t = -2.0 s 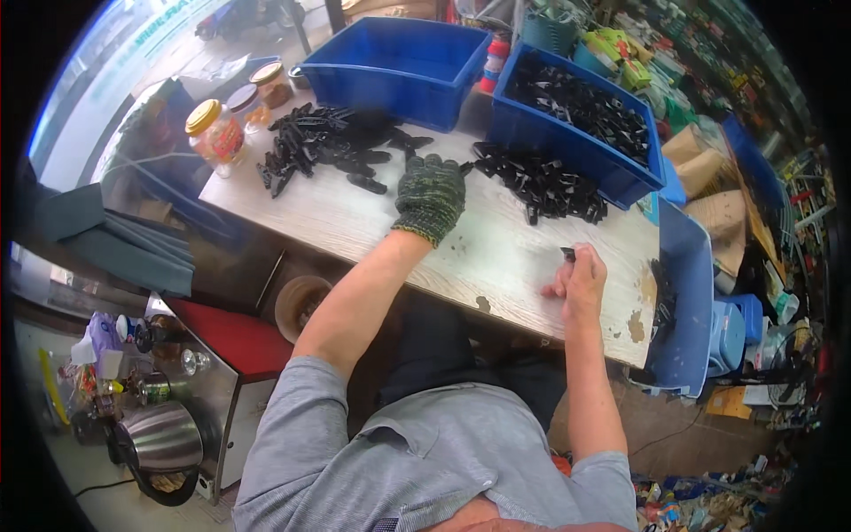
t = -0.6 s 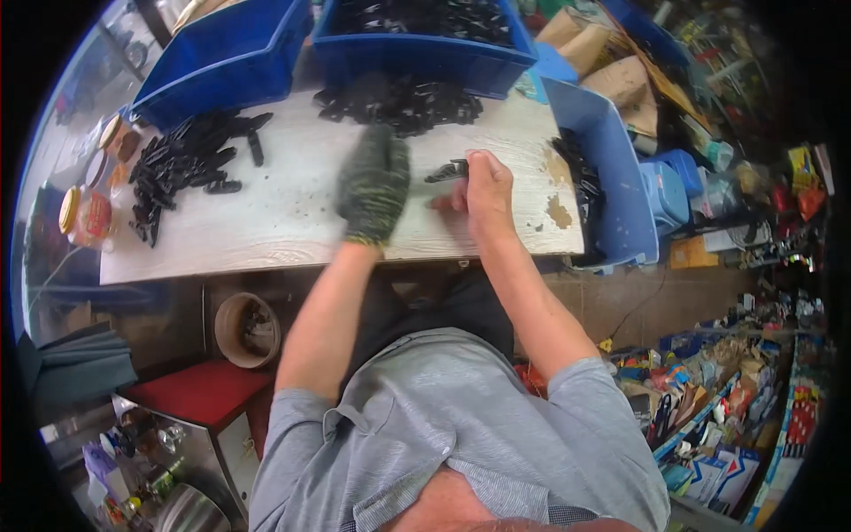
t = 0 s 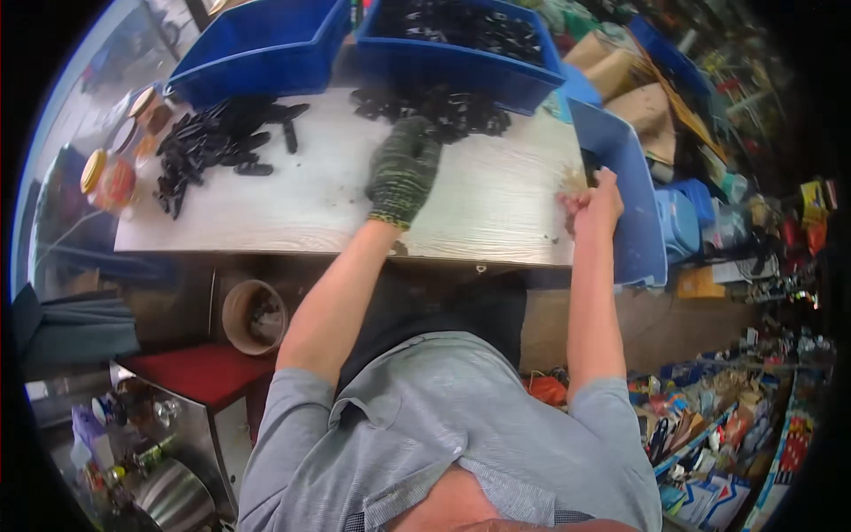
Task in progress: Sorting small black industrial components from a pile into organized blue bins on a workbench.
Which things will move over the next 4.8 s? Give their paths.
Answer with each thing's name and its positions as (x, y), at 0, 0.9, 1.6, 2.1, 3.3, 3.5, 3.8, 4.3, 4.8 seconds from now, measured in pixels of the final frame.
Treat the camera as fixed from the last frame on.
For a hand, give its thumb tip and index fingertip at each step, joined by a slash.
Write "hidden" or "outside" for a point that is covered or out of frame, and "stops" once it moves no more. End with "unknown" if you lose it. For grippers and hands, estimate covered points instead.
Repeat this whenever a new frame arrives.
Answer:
long black plastic part: (290, 136) (290, 136) (332, 148) (364, 159) (473, 193) (477, 190) (504, 176) (543, 157) hidden
small black plastic cap: hidden (487, 178) (487, 178) (486, 181) (484, 183) (486, 183) (515, 175) (559, 164) hidden
left hand: (427, 143)/(424, 124) (421, 171)/(401, 140) (369, 172)/(364, 157) (353, 165)/(345, 153) (456, 192)/(458, 184) (456, 196)/(456, 182) (469, 194)/(467, 176) (438, 186)/(435, 170) (453, 206)/(446, 185)
right hand: (610, 172)/(592, 182) (494, 168)/(483, 193) (498, 169)/(489, 192) (499, 171)/(491, 194) (496, 175)/(487, 195) (499, 175)/(487, 194) (492, 177)/(484, 192) (569, 155)/(551, 165) (517, 128)/(517, 136)

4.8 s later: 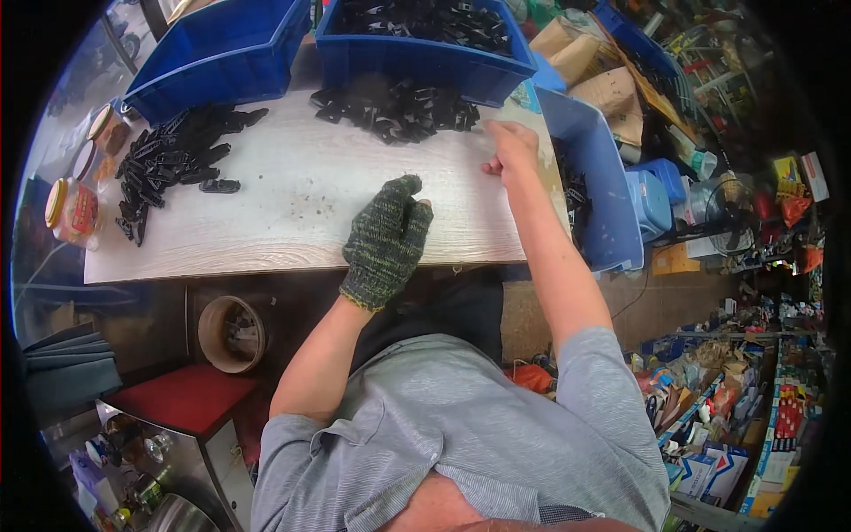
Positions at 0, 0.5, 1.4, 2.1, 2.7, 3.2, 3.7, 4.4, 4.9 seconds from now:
long black plastic part: (219, 186) (219, 186) (219, 186) (286, 174) (407, 192) (428, 187) hidden hidden hidden
small black plastic cap: hidden (477, 121) hidden (418, 175) (419, 182) (438, 184) hidden hidden hidden
left hand: (425, 207)/(416, 186) (418, 195)/(408, 178) (409, 195)/(404, 185) (281, 189)/(276, 185) (394, 203)/(396, 185) (411, 192)/(406, 172) (400, 207)/(392, 182) (403, 204)/(392, 180) (400, 198)/(390, 173)
right hand: (486, 120)/(486, 129) (480, 114)/(481, 124) (418, 161)/(418, 183) (430, 160)/(421, 180) (434, 169)/(425, 187) (448, 169)/(442, 185) (527, 125)/(527, 131) (483, 109)/(493, 114) (491, 106)/(490, 114)

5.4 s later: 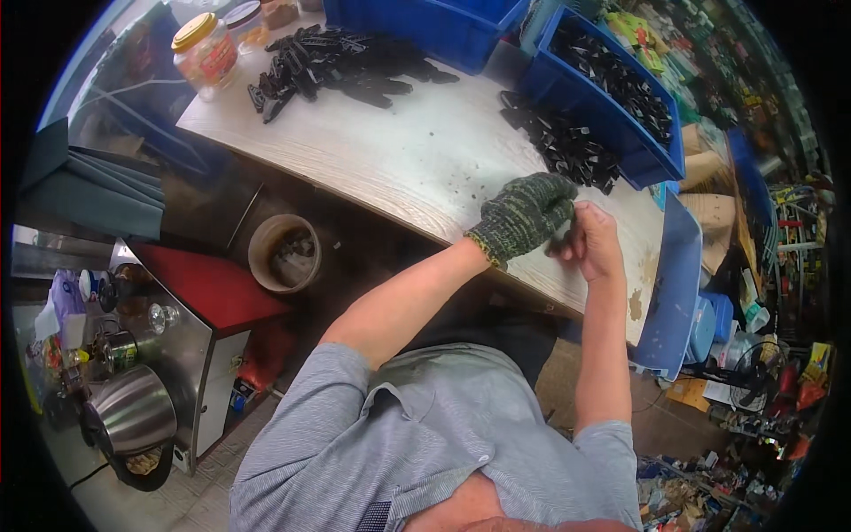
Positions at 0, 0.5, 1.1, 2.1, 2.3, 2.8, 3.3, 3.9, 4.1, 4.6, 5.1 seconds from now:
long black plastic part: (370, 97) (370, 97) hidden (399, 135) (426, 146) (559, 215) (594, 218) (628, 221) (666, 243) hidden hidden
small black plastic cap: hidden hidden (554, 206) (555, 207) (558, 208) (568, 213) (603, 220) (638, 229) (667, 253) hidden hidden
long black plastic part: hidden hidden hidden hidden hidden hidden hidden hidden (409, 106) (491, 152) (478, 151)
small black plastic cap: hidden hidden hidden hidden hidden hidden hidden hidden hidden (605, 189) (589, 200)
left hand: (566, 207)/(572, 188) (541, 180)/(539, 170) (378, 121)/(378, 105) (386, 138)/(375, 131) (414, 160)/(410, 148) (541, 218)/(540, 206) (566, 209)/(560, 199) (390, 96)/(396, 87) (396, 110)/(400, 105) (475, 161)/(490, 148) (548, 198)/(559, 171)
right hand: (579, 204)/(571, 213) (559, 194)/(547, 207) (568, 196)/(554, 211) (568, 197)/(554, 211) (572, 201)/(557, 214) (584, 204)/(565, 212) (579, 206)/(567, 221) (647, 225)/(633, 231) (677, 244)/(664, 250) (612, 190)/(611, 196) (598, 202)/(591, 209)

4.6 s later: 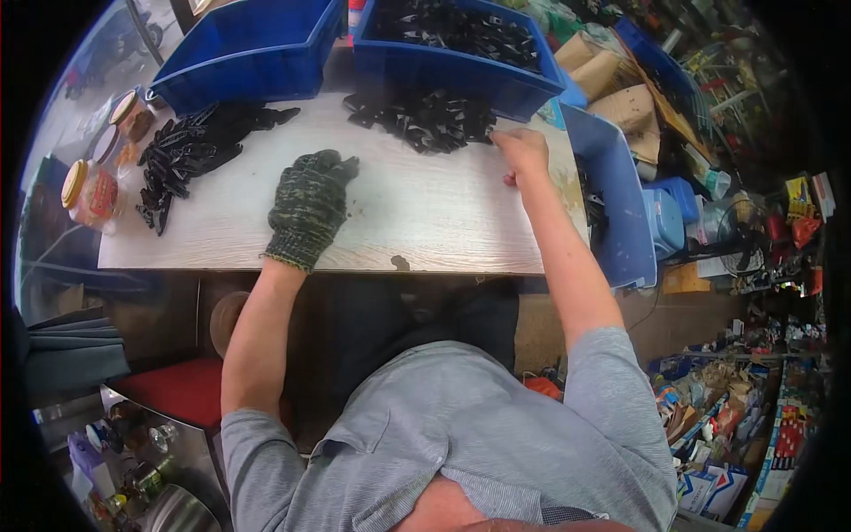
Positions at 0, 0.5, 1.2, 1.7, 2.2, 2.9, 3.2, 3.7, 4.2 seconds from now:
long black plastic part: (351, 164) (332, 172) (332, 172) (357, 167) (439, 193) (463, 181) (560, 157) hidden hidden
small black plastic cap: (488, 137) (473, 157) (461, 171) (450, 183) (451, 184) (482, 180) (573, 163) hidden hidden
left hand: (338, 180)/(348, 161) (420, 180)/(417, 149) (434, 173)/(431, 160) (341, 185)/(332, 169) (421, 200)/(421, 179) (409, 162)/(412, 139) (401, 155)/(409, 137) (406, 160)/(416, 146) (432, 166)/(431, 141)
right hand: (495, 134)/(498, 141) (482, 154)/(479, 165) (446, 166)/(439, 182) (457, 166)/(451, 190) (463, 167)/(447, 185) (492, 166)/(479, 182) (576, 159)/(563, 169) (514, 156)/(511, 166) (437, 155)/(436, 161)

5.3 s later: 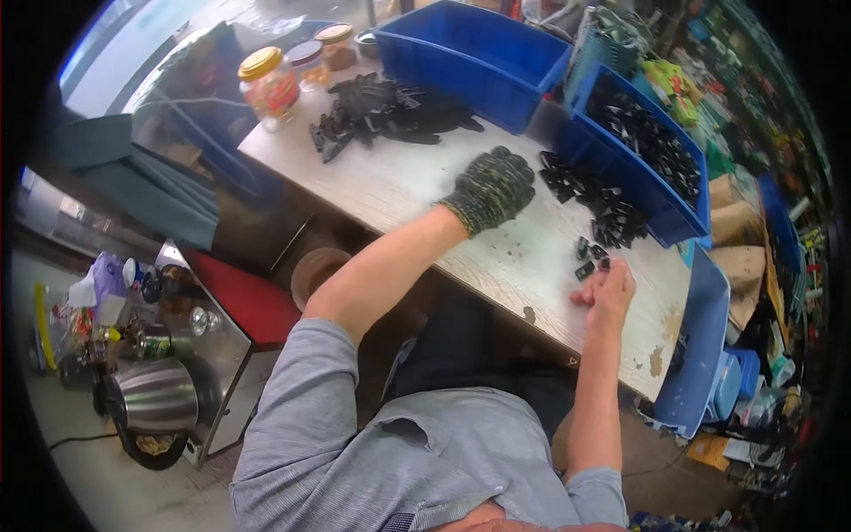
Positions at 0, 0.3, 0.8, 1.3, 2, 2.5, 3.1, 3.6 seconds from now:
long black plastic part: hidden (536, 159) (529, 182) (544, 205) (594, 272) hidden hidden hidden
left hand: (524, 191)/(527, 174) (533, 183)/(529, 166) (519, 171)/(504, 165) (530, 200)/(527, 190) (572, 271)/(580, 258) (591, 267)/(595, 248) (586, 240)/(591, 224) (601, 280)/(612, 253)
right hand: (617, 256)/(600, 266) (623, 258)/(606, 267) (622, 259)/(604, 267) (624, 260)/(604, 270) (617, 265)/(599, 270) (616, 267)/(602, 284) (699, 315)/(687, 311) (614, 266)/(596, 272)

